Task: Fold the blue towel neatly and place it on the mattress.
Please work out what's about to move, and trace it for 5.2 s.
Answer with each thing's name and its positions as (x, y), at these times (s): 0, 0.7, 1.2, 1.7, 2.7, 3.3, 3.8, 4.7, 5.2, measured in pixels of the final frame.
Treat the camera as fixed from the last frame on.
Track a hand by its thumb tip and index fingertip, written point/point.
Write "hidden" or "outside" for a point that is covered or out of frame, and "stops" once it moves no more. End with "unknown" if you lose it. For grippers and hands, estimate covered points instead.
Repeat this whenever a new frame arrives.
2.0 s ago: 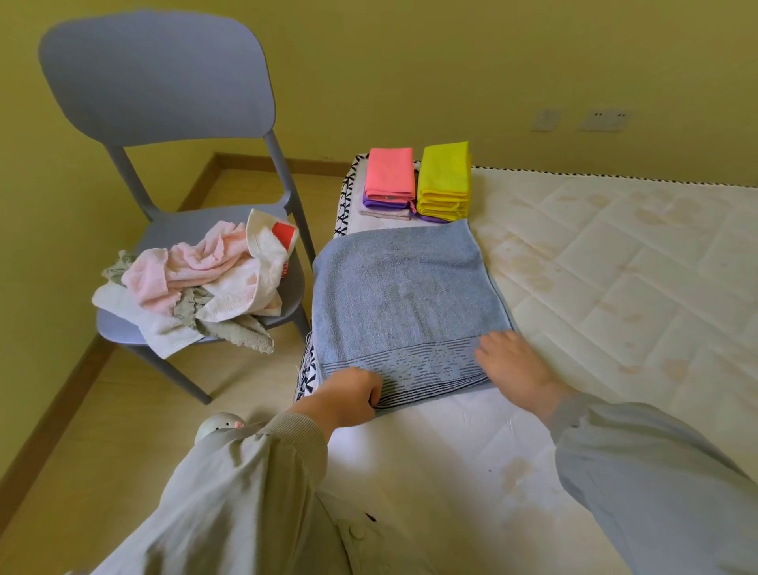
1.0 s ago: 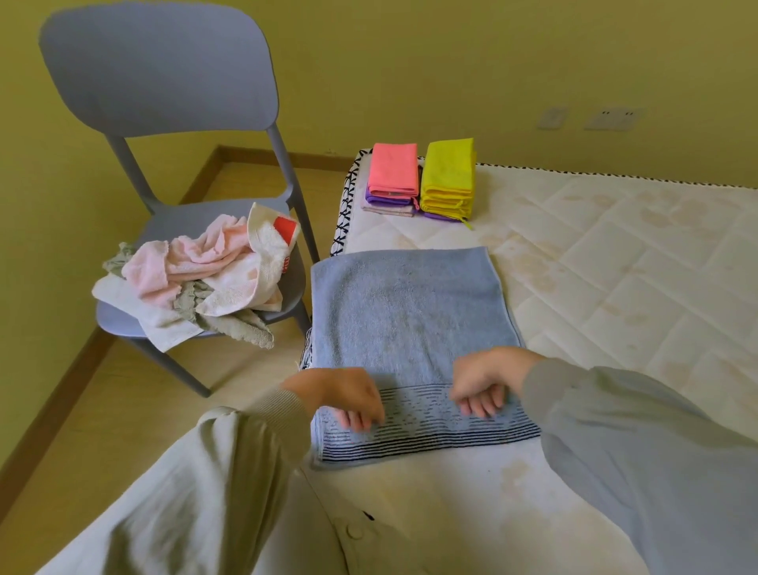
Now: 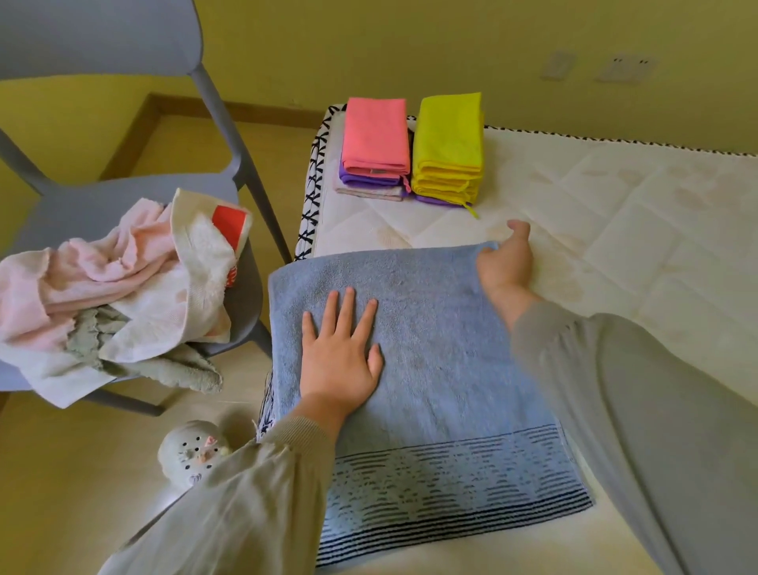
blue towel with dark stripes: (415, 385) (415, 385) (415, 385) (415, 385) (376, 415) (284, 395) hidden outside hidden
left hand: (376, 340)/(369, 297) (379, 338)/(363, 291) (366, 308)/(347, 265) (376, 315)/(361, 274) (345, 196)/(352, 186) outside unknown
right hand: (492, 247)/(509, 226) (431, 260)/(448, 234) (395, 300)/(405, 264) (467, 279)/(508, 264) (358, 216)/(373, 220) (345, 189)/(364, 169) (468, 68)/(485, 94) (643, 61)/(557, 49) (570, 56)/(579, 79)

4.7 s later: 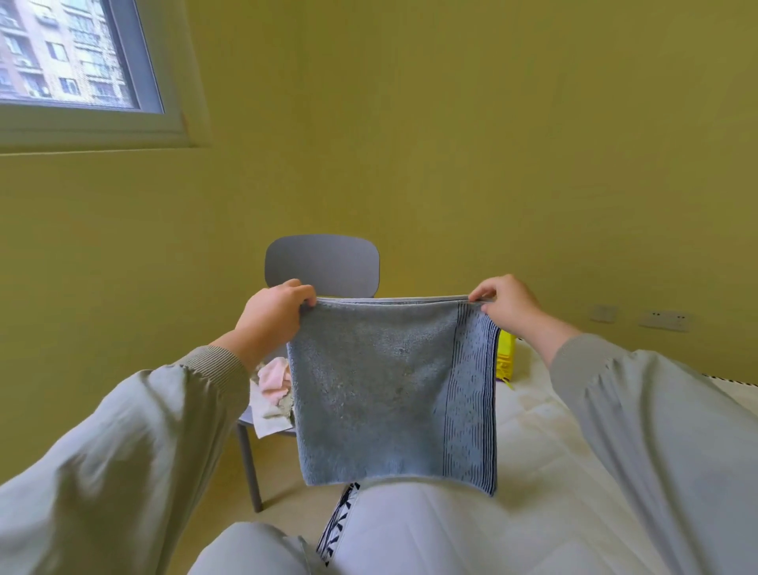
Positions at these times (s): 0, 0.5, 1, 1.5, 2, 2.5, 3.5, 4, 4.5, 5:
blue towel with dark stripes: (393, 389) (376, 384) (385, 364) (408, 368) (433, 418) (429, 411) (438, 418) (434, 426) (448, 436) (448, 436)
left hand: (288, 309)/(309, 303) (266, 301)/(289, 295) (262, 302)/(280, 295) (311, 312)/(314, 314) (339, 351)/(340, 359) (354, 348)/(360, 347) (365, 447)/(362, 444) (374, 445)/(364, 453) (374, 449)/(359, 418) (411, 434)/(406, 415)
right hand: (491, 305)/(468, 302) (470, 303)/(475, 307) (482, 276)/(481, 269) (528, 275)/(525, 283) (519, 344)/(511, 345) (495, 346)/(494, 348) (533, 441)/(531, 446) (515, 446)/(527, 448) (535, 453)/(544, 439) (435, 430)/(436, 409)

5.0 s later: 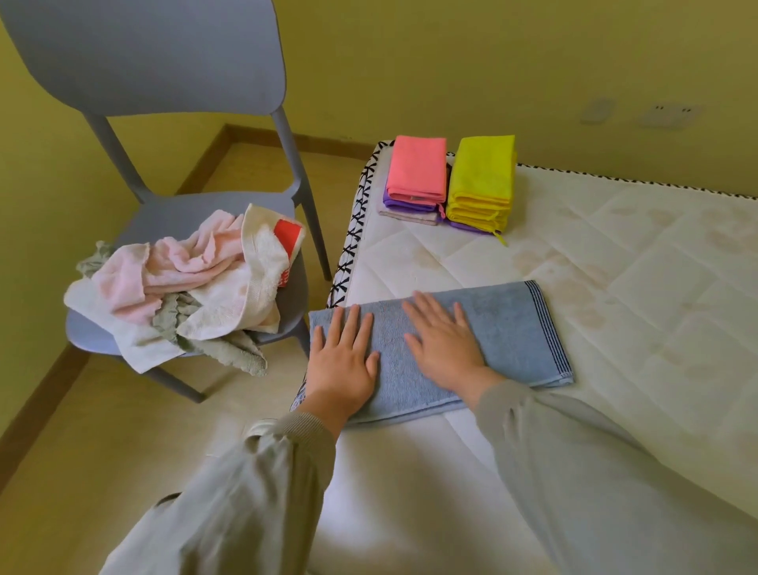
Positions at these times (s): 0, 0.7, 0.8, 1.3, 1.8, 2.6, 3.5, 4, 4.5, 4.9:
blue towel with dark stripes: (438, 350) (438, 350) (438, 350) (438, 350) (438, 350) (418, 339) (355, 327) (335, 362) (317, 351) (307, 333)
left hand: (376, 347)/(365, 310) (377, 351)/(367, 312) (376, 349)/(366, 312) (338, 337)/(310, 312) (341, 320)/(337, 318) (359, 253)/(345, 250) (216, 62)/(215, 69) (144, 57)/(207, 21) (129, 80)/(154, 87) (128, 75)/(144, 14)
right hand: (408, 329)/(408, 296) (487, 300)/(499, 277) (458, 294)/(471, 266) (412, 332)/(416, 303) (413, 331)/(416, 304) (388, 278)/(405, 271) (420, 114)/(441, 34) (457, 45)/outside (441, 100)/(442, 104) (470, 55)/outside

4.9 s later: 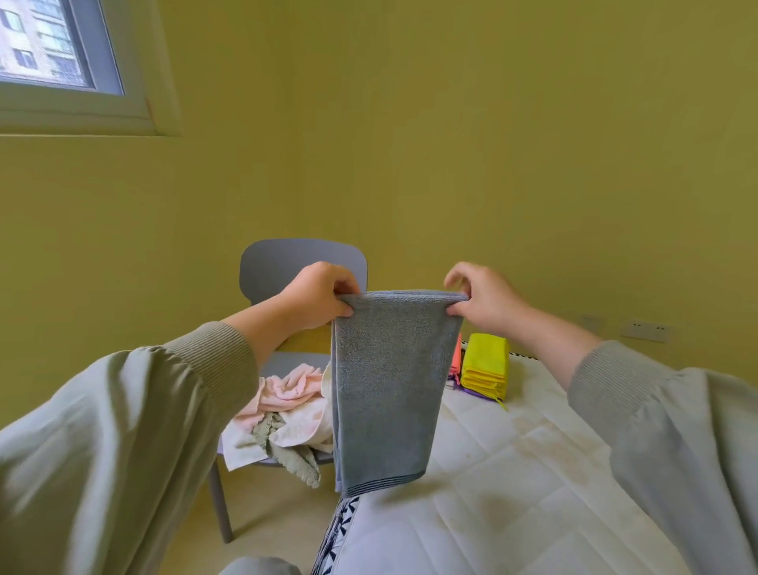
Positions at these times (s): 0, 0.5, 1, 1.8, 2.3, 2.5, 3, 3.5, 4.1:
blue towel with dark stripes: (391, 385) (420, 413) (439, 488) (443, 514) (445, 526) (441, 519) (439, 518) (440, 526) (432, 503)
left hand: (345, 310)/(354, 296) (378, 326)/(390, 326) (390, 397)/(390, 404) (394, 420)/(390, 420) (392, 445)/(386, 428) (385, 435)/(389, 425) (364, 462)/(383, 450) (394, 472)/(384, 469) (390, 448)/(392, 437)
right hand: (447, 311)/(442, 291) (472, 305)/(461, 309) (461, 389)/(468, 400) (455, 424)/(458, 419) (453, 446)/(452, 425) (459, 439)/(453, 427) (467, 471)/(461, 452) (454, 468)/(459, 464) (453, 455)/(446, 438)

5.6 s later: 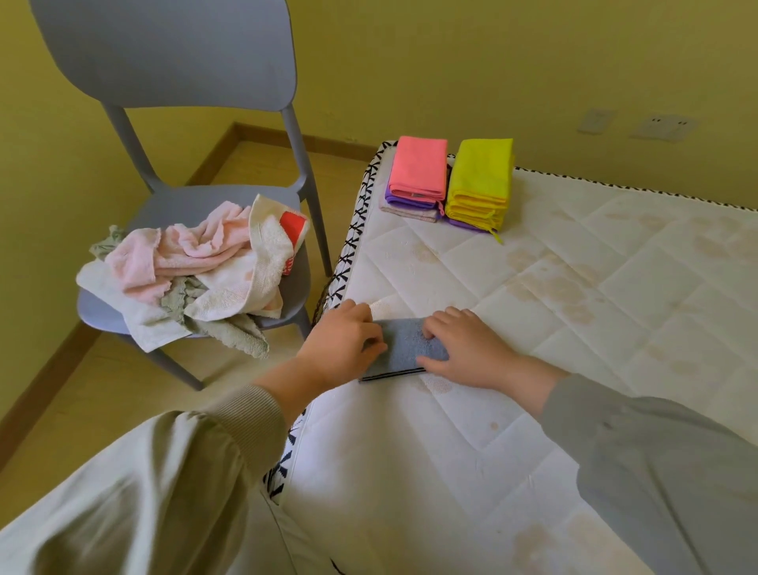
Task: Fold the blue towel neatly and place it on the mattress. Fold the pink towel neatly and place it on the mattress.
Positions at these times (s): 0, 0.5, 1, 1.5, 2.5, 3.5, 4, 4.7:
blue towel with dark stripes: (405, 347) (402, 366) (404, 368) (415, 276) (423, 235) (435, 232) stops
pale pink towel: (178, 249) (178, 249) (178, 249) (178, 249) (178, 249) (178, 249) (178, 249) (203, 243)
left hand: (385, 347)/(372, 349) (378, 388)/(384, 337) (358, 394)/(363, 362) (372, 277)/(366, 269) (396, 234)/(397, 209) (385, 244)/(389, 199) (235, 249)/(249, 213) (165, 268)/(159, 237)
right hand: (419, 355)/(430, 338) (412, 379)/(402, 338) (448, 387)/(429, 356) (447, 266)/(445, 267) (450, 225)/(460, 235) (427, 232)/(431, 196) (305, 240)/(314, 210) (231, 251)/(204, 209)

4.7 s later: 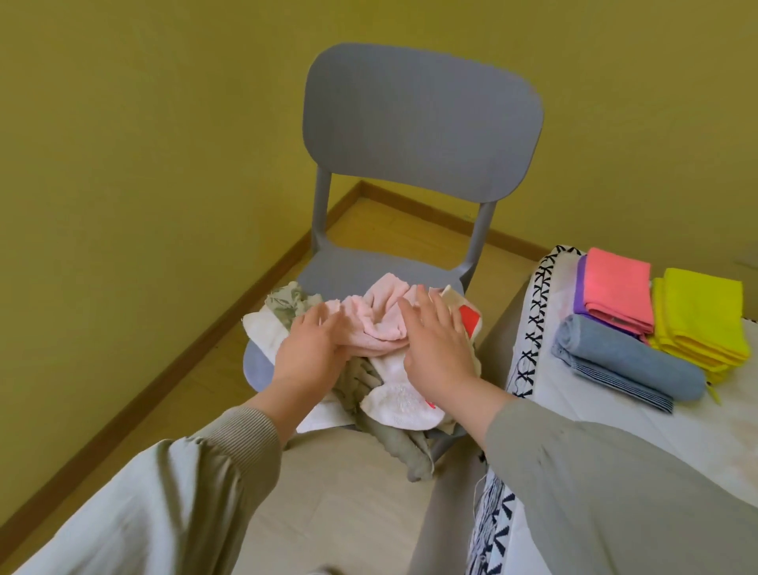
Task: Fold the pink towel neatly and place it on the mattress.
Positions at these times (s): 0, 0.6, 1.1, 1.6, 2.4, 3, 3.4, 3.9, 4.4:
pale pink towel: (372, 318) (396, 257) (536, 274) outside (720, 507) (733, 437) outside outside (610, 511)
left hand: (343, 344)/(342, 307) (345, 241)/(367, 215) (522, 135)/(547, 83) outside unknown
right hand: (416, 342)/(402, 293) (452, 197)/(439, 201) (757, 101)/(740, 70) outside outside unknown

